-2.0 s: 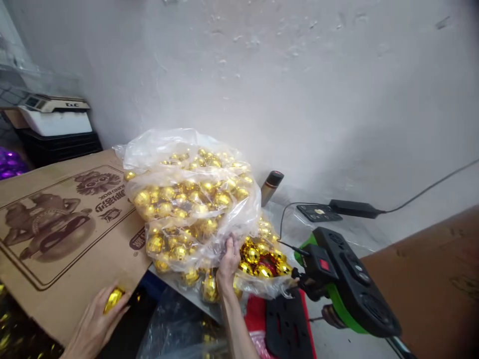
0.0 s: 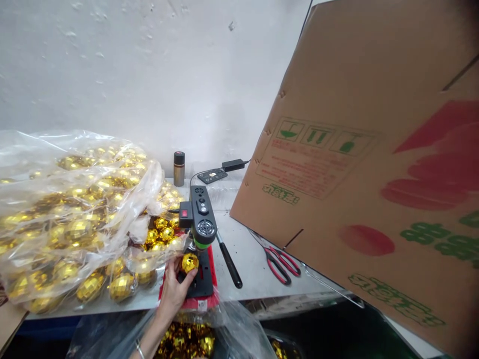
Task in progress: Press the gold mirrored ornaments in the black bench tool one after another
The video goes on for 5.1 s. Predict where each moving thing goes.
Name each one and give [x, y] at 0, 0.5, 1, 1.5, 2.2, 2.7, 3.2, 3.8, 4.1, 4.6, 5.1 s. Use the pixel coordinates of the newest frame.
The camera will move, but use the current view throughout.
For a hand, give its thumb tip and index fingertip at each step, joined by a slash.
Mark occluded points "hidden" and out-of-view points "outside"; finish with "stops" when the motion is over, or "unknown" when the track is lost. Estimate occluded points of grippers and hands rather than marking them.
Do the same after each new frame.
gold mirrored ornament: [190, 263] [196, 265] [196, 265] [198, 267] [200, 268] [200, 267] [199, 264] [197, 310] hidden hidden hidden
gold mirrored ornament: hidden hidden hidden hidden hidden hidden hidden hidden hidden [164, 232] [179, 267]
black-handled press lever: [231, 267] [231, 267] [231, 267] [233, 277] [230, 289] [229, 288] [223, 285] [230, 274] stops
left hand: [192, 267]/[183, 256] [199, 271]/[192, 253] [200, 274]/[197, 255] [203, 276]/[198, 256] [202, 278]/[200, 258] [202, 277]/[199, 257] [202, 275]/[199, 255] [168, 253]/[174, 248] [175, 228]/[172, 232] [174, 230]/[168, 221] [179, 263]/[178, 253]

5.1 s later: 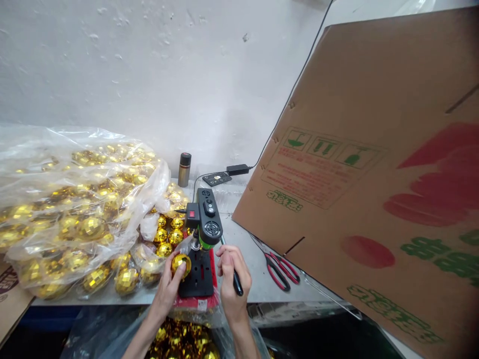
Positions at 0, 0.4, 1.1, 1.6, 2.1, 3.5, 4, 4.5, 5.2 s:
gold mirrored ornament: [181, 265] [184, 253] [196, 261] [197, 267] [200, 268] [199, 266] [197, 266] hidden hidden
gold mirrored ornament: [176, 237] [176, 237] [176, 237] [176, 237] [176, 237] [176, 237] [176, 237] [177, 235] [184, 259]
black-handled press lever: [235, 275] [235, 277] [239, 268] [239, 274] [233, 288] [230, 286] [240, 265] [234, 276] [239, 263]
left hand: [181, 261]/[180, 252] [186, 252]/[182, 241] [200, 268]/[195, 251] [198, 277]/[196, 257] [201, 279]/[199, 257] [201, 276]/[199, 255] [196, 279]/[196, 257] [179, 229]/[176, 228] [186, 260]/[182, 248]
right hand: [228, 254]/[215, 266] [228, 255]/[217, 269] [231, 245]/[219, 263] [230, 251]/[220, 268] [227, 266]/[215, 275] [225, 266]/[213, 276] [230, 244]/[218, 257] [228, 253]/[215, 264] [231, 239]/[219, 258]

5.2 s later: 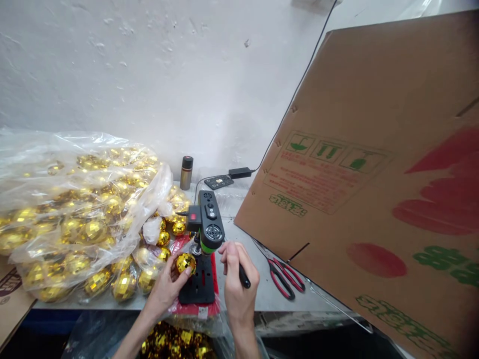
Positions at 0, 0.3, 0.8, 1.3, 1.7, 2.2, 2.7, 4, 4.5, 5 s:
gold mirrored ornament: [185, 264] [195, 269] [199, 271] [200, 272] [200, 271] [200, 271] [199, 271] hidden hidden hidden
gold mirrored ornament: [162, 238] [162, 238] [162, 238] [162, 238] [162, 238] [162, 238] [162, 238] [183, 263] [195, 273] [198, 271]
black-handled press lever: [240, 270] [241, 271] [235, 290] [233, 297] [231, 295] [232, 293] [238, 279] [241, 270] [239, 276] [239, 281]
left hand: [187, 265]/[183, 253] [197, 275]/[192, 257] [199, 281]/[199, 261] [201, 283]/[201, 262] [200, 282]/[201, 261] [200, 281]/[201, 260] [200, 282]/[201, 259] [183, 259]/[182, 252] [197, 283]/[194, 263] [203, 279]/[201, 263]
right hand: [232, 246]/[220, 264] [233, 246]/[221, 264] [229, 264]/[216, 276] [227, 273]/[214, 283] [225, 272]/[214, 283] [227, 271]/[214, 283] [232, 257]/[218, 270] [234, 245]/[222, 266] [233, 251]/[221, 271] [232, 256]/[219, 272]

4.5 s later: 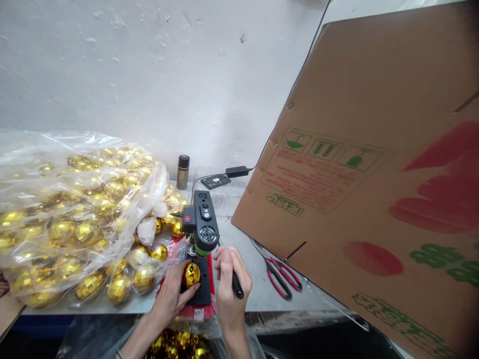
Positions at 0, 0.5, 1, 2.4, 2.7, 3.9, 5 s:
gold mirrored ornament: [159, 253] [159, 253] [159, 253] [159, 253] [159, 253] [169, 248] [195, 275]
black-handled press lever: [234, 278] [233, 283] [229, 299] [227, 298] [216, 298] [234, 280] [232, 287]
left hand: [193, 284]/[191, 264] [200, 279]/[198, 263] [199, 283]/[198, 266] [199, 281]/[199, 264] [200, 279]/[199, 261] [166, 242]/[171, 234] [197, 280]/[193, 262]
right hand: [227, 252]/[216, 273] [226, 257]/[213, 274] [224, 273]/[211, 286] [221, 276]/[210, 288] [218, 279]/[207, 288] [226, 252]/[214, 268] [224, 261]/[211, 274]

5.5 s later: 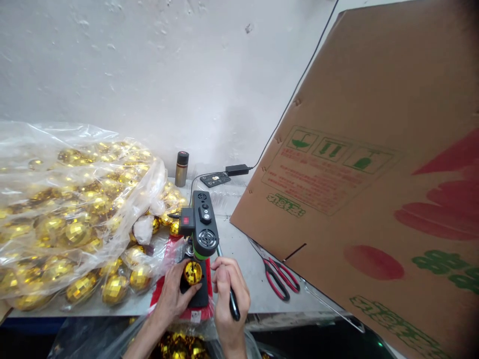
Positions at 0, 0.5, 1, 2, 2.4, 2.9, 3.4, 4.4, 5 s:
gold mirrored ornament: [175, 228] [175, 228] [175, 228] [175, 228] [175, 228] [175, 228] [172, 224] [190, 268] [193, 274]
black-handled press lever: [231, 297] [228, 303] [227, 303] [219, 303] [232, 295] [229, 295] [230, 294] [233, 288] [228, 299]
left hand: [196, 281]/[189, 262] [197, 281]/[190, 263] [197, 281]/[191, 263] [197, 281]/[191, 261] [197, 281]/[191, 261] [170, 236]/[173, 231] [180, 220]/[178, 218] [190, 274]/[186, 256] [192, 283]/[192, 261]
right hand: [223, 269]/[208, 281] [219, 277]/[205, 286] [221, 277]/[207, 289] [218, 280]/[206, 289] [225, 266]/[211, 278] [223, 269]/[211, 286] [225, 265]/[210, 283] [226, 260]/[212, 280] [221, 273]/[207, 286]

